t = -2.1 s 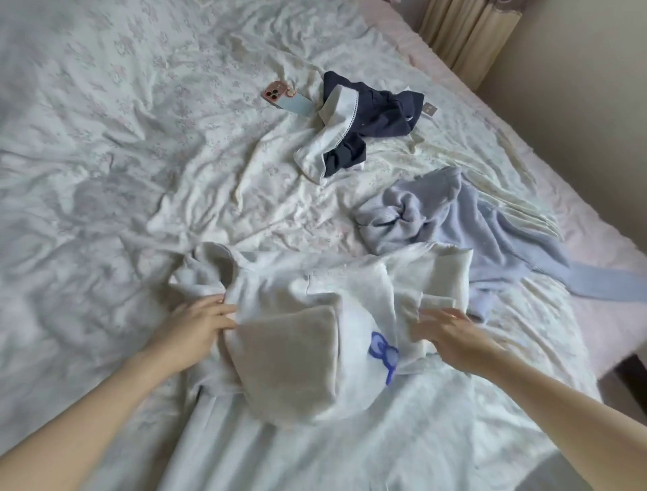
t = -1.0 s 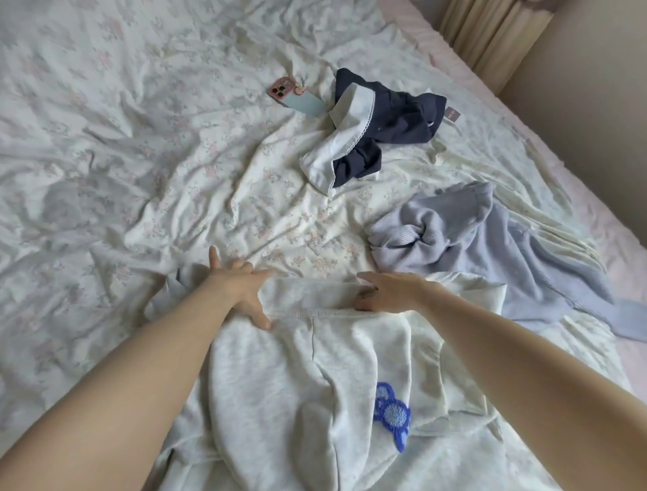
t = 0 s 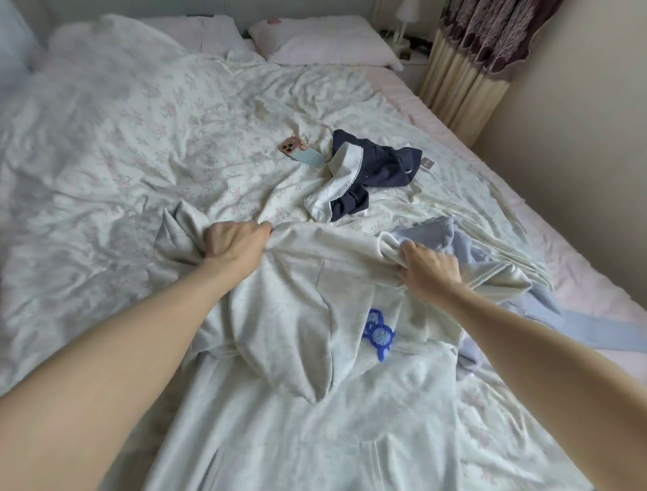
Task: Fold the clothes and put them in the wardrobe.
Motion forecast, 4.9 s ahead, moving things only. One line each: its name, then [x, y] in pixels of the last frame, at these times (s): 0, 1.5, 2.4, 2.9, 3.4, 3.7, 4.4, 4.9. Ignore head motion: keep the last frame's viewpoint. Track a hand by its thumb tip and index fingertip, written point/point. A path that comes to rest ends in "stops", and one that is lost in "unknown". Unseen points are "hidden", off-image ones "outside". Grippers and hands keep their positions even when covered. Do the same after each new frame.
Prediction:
light grey hoodie: [318, 349] [313, 431] [328, 426] [325, 414] [321, 420] [321, 422] [301, 421] [312, 433]
left hand: [255, 232]/[264, 227] [292, 373]/[290, 339] [329, 334]/[326, 309] [335, 324]/[331, 330] [335, 330]/[332, 336] [329, 328]/[329, 334] [405, 444]/[407, 401] [314, 380]/[322, 376]
right hand: [402, 256]/[403, 253] [318, 379]/[317, 348] [441, 347]/[459, 330] [482, 338]/[484, 344] [428, 334]/[421, 315] [446, 332]/[441, 330] [438, 422]/[454, 444] [397, 412]/[406, 420]

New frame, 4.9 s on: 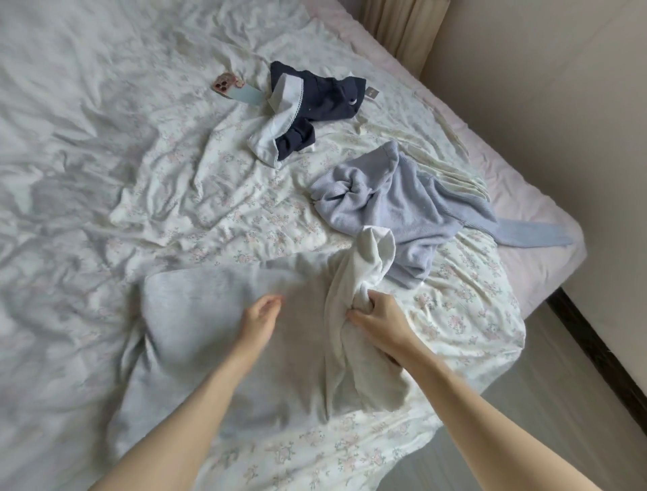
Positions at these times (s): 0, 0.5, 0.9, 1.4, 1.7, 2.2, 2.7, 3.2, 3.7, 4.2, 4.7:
light grey hoodie: [278, 344] [207, 352] [211, 352] [195, 356] [195, 361] [199, 366] [204, 360] [208, 364] [212, 362] [200, 345] outside
left hand: [277, 304]/[285, 300] [114, 345]/[138, 351] [178, 332]/[156, 327] [98, 352]/[94, 367] [126, 306]/[124, 322] [116, 284]/[119, 292] [126, 352]/[108, 350] [179, 291]/[171, 270] [169, 332]/[121, 309] [161, 330]/[127, 287] unknown
right hand: [353, 313]/[361, 319] [159, 356]/[154, 350] [255, 318]/[249, 303] [229, 344]/[228, 327] [217, 312]/[223, 279] [197, 352]/[199, 315] [193, 394]/[192, 352] [216, 340]/[210, 308] [237, 322]/[288, 297] [214, 312]/[257, 277] outside

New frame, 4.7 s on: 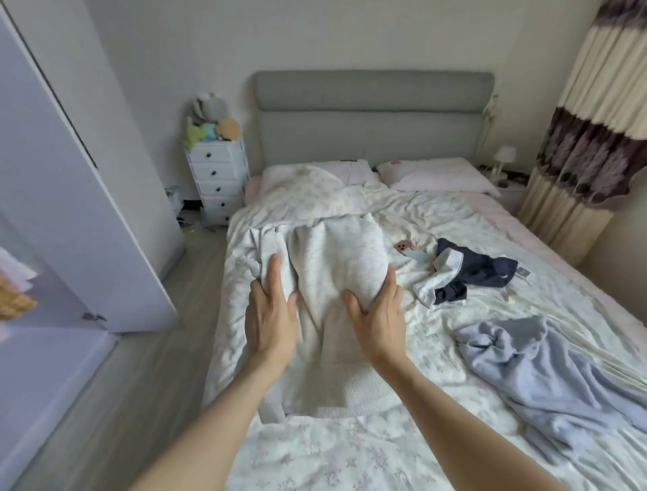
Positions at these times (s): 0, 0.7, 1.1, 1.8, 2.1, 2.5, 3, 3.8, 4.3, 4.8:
light grey hoodie: [326, 314] outside outside outside outside outside outside outside outside hidden
right hand: [346, 290]/[391, 261] outside outside outside outside outside outside outside outside outside

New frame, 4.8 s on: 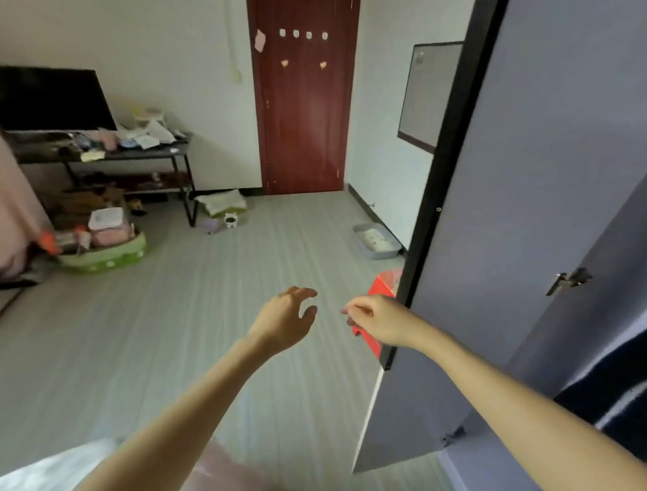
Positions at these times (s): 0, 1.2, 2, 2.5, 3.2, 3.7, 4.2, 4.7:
left hand: [313, 304]/[314, 288] outside outside unknown
right hand: [347, 305]/[337, 313] [51, 232]/[46, 239] outside outside unknown

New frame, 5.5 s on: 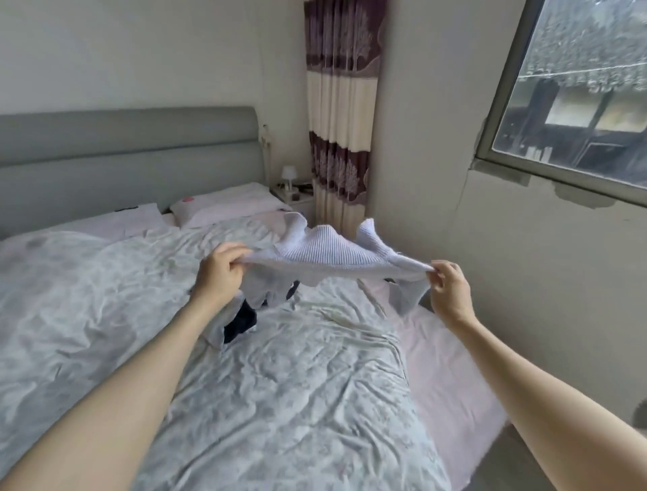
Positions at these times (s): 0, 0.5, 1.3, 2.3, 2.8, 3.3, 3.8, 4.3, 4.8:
lavender knit sweater with black lettering: [329, 265] [320, 398] [315, 395] [315, 402] [315, 402] [316, 399] [332, 382] [347, 369] [329, 383]
left hand: [234, 265]/[248, 251] outside [293, 488]/[280, 445] [310, 455]/[315, 456] [382, 397]/[384, 389] [425, 409]/[420, 404] [463, 382]/[460, 376] [476, 353]/[473, 348] [311, 352]/[315, 358]
right hand: [432, 273]/[427, 270] outside [344, 476]/[357, 462] [380, 468]/[373, 467] [433, 411]/[428, 405] [442, 387]/[440, 390] [488, 389]/[475, 387] [517, 357]/[515, 351] [376, 317]/[375, 322]

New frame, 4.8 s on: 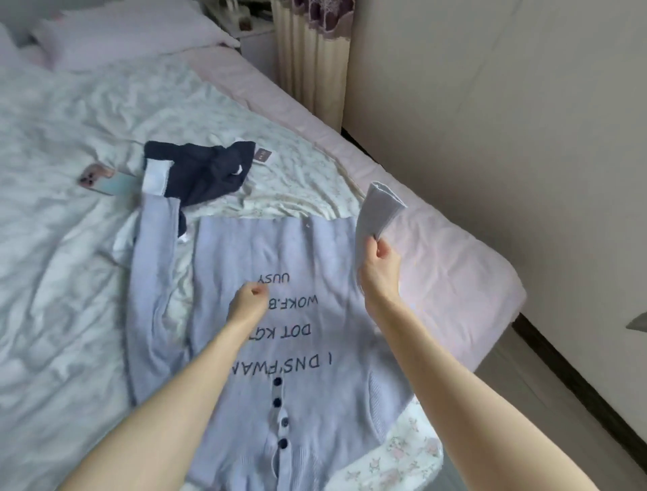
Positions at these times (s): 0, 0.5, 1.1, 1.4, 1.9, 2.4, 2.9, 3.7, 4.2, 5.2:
lavender knit sweater with black lettering: [288, 339] [291, 332] [270, 344] [277, 343] [274, 343] [282, 338] stops
left hand: [262, 286]/[269, 293] [152, 352]/[142, 355] [185, 369]/[208, 349] [180, 399]/[213, 372] [166, 435]/[198, 388] [231, 377]/[244, 342] [214, 382]/[210, 353] [263, 358]/[258, 324] [280, 335]/[278, 302] [204, 475]/[214, 414]
right hand: [368, 239]/[365, 251] [246, 335]/[247, 323] [206, 294]/[216, 302] [189, 349]/[221, 306] [258, 281]/[254, 288] [312, 261]/[313, 264] [360, 306]/[356, 304] [332, 326]/[337, 309] [346, 239]/[356, 226] [380, 470]/[339, 410]

